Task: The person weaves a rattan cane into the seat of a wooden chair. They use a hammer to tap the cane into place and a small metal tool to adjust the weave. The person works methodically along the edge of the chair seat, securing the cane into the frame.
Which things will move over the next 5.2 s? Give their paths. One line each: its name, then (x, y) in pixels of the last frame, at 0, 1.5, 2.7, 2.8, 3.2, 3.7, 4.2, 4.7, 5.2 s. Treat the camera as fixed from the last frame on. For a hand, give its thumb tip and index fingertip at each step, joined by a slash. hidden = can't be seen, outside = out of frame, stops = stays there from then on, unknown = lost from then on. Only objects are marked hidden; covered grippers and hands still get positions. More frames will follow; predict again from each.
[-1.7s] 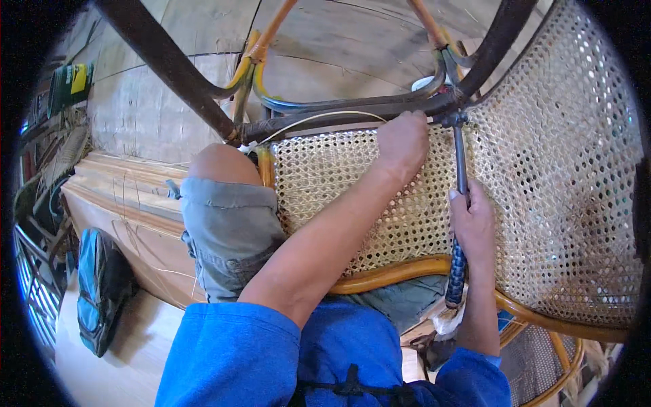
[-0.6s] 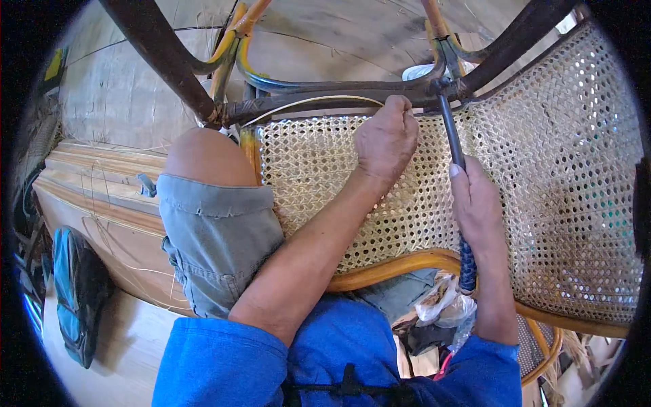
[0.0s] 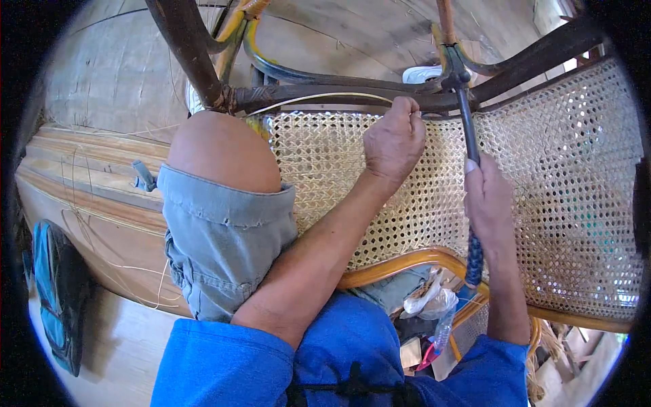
hammer with dark wrapped handle: (473, 163) (464, 190) (458, 259) (441, 296) (406, 291) (375, 286) hidden hidden hidden
thin rattan cane strand: (323, 95) (345, 99) stops
small metal pliers: hidden hidden hidden hidden hidden hidden (477, 267) (447, 130) (448, 128)
left hand: (415, 116)/(411, 108) (456, 221)/(438, 215) (450, 209)/(433, 204) (446, 203)/(430, 197) (437, 189)/(422, 182) (426, 176)/(411, 170) (447, 193)/(430, 188) (456, 187)/(441, 190) (459, 188)/(443, 191)
right hand: (469, 160)/(470, 170) (458, 206)/(462, 196) (448, 268)/(443, 268) (425, 299)/(428, 298) (365, 302)/(373, 298) (370, 299)/(378, 297) (476, 267)/(466, 272) (450, 132)/(461, 136) (453, 135)/(463, 135)

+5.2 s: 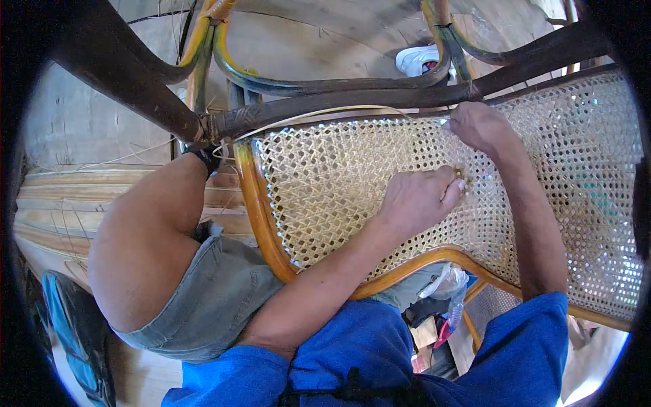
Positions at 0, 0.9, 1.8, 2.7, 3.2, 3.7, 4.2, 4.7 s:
small metal pliers: (444, 115) (438, 116) (440, 279) hidden hidden hidden hidden hidden
left hand: (460, 184)/(443, 187) (460, 183)/(442, 186) (444, 156)/(432, 161) (381, 123)/(453, 168) (390, 125)/(447, 169) (430, 162)/(437, 178) (435, 172)/(438, 183) unknown
right hand: (450, 123)/(461, 121) (444, 122)/(461, 121) (443, 282)/(442, 283) (432, 206)/(440, 197) (430, 201)/(427, 194) (462, 151)/(462, 140) (436, 104)/(437, 98) (438, 105)/(437, 100)

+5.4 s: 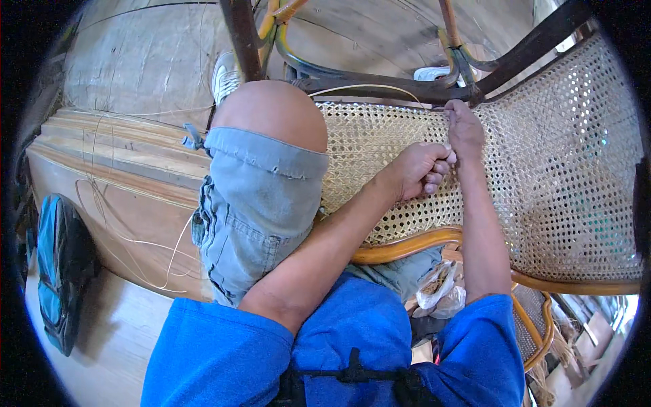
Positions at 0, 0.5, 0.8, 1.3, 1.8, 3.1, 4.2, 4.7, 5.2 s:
metal awl with black handle: hidden hidden hidden hidden hidden hidden (382, 303) (437, 313) (513, 155)
left hand: (449, 153)/(451, 161) (451, 150)/(452, 160) (451, 151)/(454, 161) (451, 150)/(454, 160) (450, 151)/(455, 160) (448, 151)/(451, 160) (439, 158)/(432, 149) (447, 160)/(436, 158) (444, 170)/(437, 168)
right hand: (450, 109)/(449, 107) (449, 108)/(448, 104) (452, 108)/(449, 106) (451, 107)/(451, 107) (448, 107)/(447, 106) (498, 166)/(497, 159) (393, 297)/(400, 292) (456, 298)/(454, 290) (512, 179)/(525, 158)

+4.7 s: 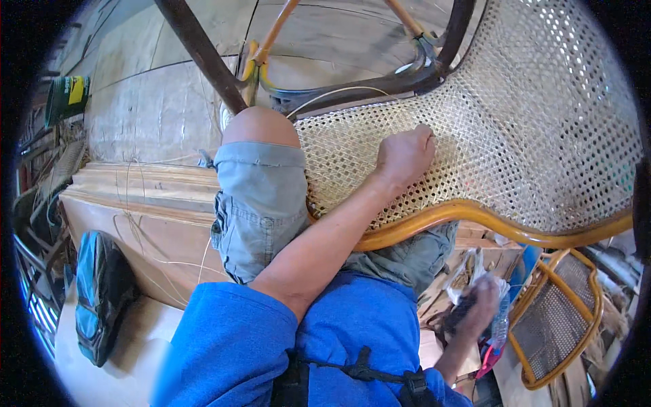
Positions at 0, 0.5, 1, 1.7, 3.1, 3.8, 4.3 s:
metal awl with black handle: (466, 303) (488, 109) (488, 76) (452, 75) (452, 90) (478, 102) (482, 106)
thin rattan cane strand: (334, 92) (334, 92) (334, 92) (334, 92) (340, 82) stops
left hand: (432, 139)/(423, 141) (433, 149)/(427, 150) (435, 158)/(432, 155) (434, 154)/(431, 151) (415, 105)/(412, 102) (413, 104)/(411, 100) (413, 100)/(410, 97)
right hand: (483, 283)/(481, 276) (495, 132)/(502, 107) (516, 69)/(514, 60) (447, 63)/(453, 65) (436, 76)/(443, 80) (473, 91)/(482, 93) (475, 90)/(483, 91)

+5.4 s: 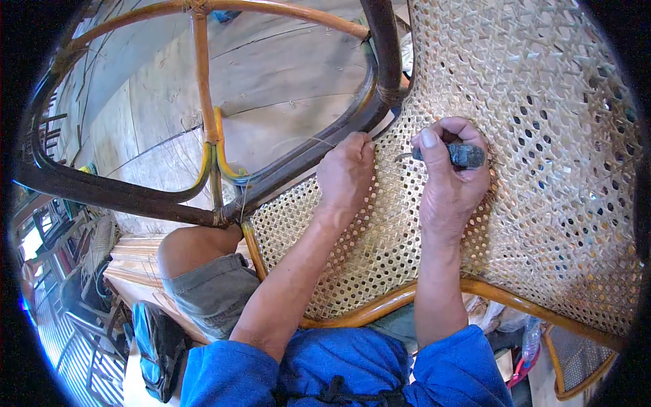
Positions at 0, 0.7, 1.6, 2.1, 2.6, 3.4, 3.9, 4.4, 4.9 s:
hammer with dark wrapped handle: hidden hidden hidden hidden (442, 312) (466, 312) (440, 194) (433, 195) (434, 193)
metal awl with black handle: (444, 155) (447, 157) (444, 154) (481, 188) (450, 347) hidden hidden hidden hidden
thin rattan cane strand: (277, 144) (276, 164) (274, 148) (285, 159) stops
left hand: (370, 143)/(366, 140) (364, 144)/(362, 142) (370, 142)/(369, 143) (378, 191)/(377, 182) (377, 177)/(373, 169) (384, 188)/(382, 189) stops
right hand: (424, 132)/(442, 122) (428, 134)/(445, 124) (433, 132)/(444, 121) (489, 158)/(499, 148) (467, 325)/(460, 331) (457, 305)/(460, 295) (423, 199)/(438, 191) (413, 191)/(428, 185) (415, 187)/(430, 185)

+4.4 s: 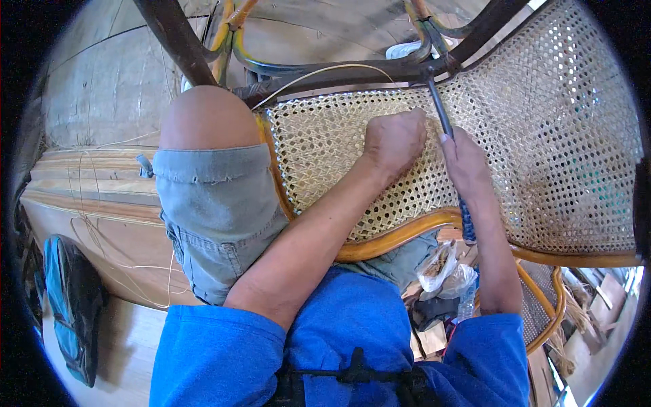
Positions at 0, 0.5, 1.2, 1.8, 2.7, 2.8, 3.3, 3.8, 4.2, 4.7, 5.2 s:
hammer with dark wrapped handle: (452, 144) (452, 144) (460, 157) (458, 160) (455, 158) (455, 158) (452, 158) (455, 161) (459, 156) (447, 144) (445, 146)
left hand: (420, 125)/(414, 126) (421, 125)/(413, 126) (419, 112)/(411, 112) (410, 84)/(405, 84) (407, 83)/(404, 82) (406, 85)/(403, 81) (406, 83)/(401, 80) (407, 122)/(403, 118) (414, 127)/(410, 126) stops
right hand: (444, 134)/(450, 136) (445, 132)/(450, 136) (455, 148)/(457, 155) (457, 151)/(450, 156) (454, 152)/(450, 159) (455, 152)/(450, 159) (454, 152)/(448, 156) (451, 150)/(453, 156) (451, 143)/(455, 148) (441, 134)/(447, 138) (440, 137)/(448, 143)

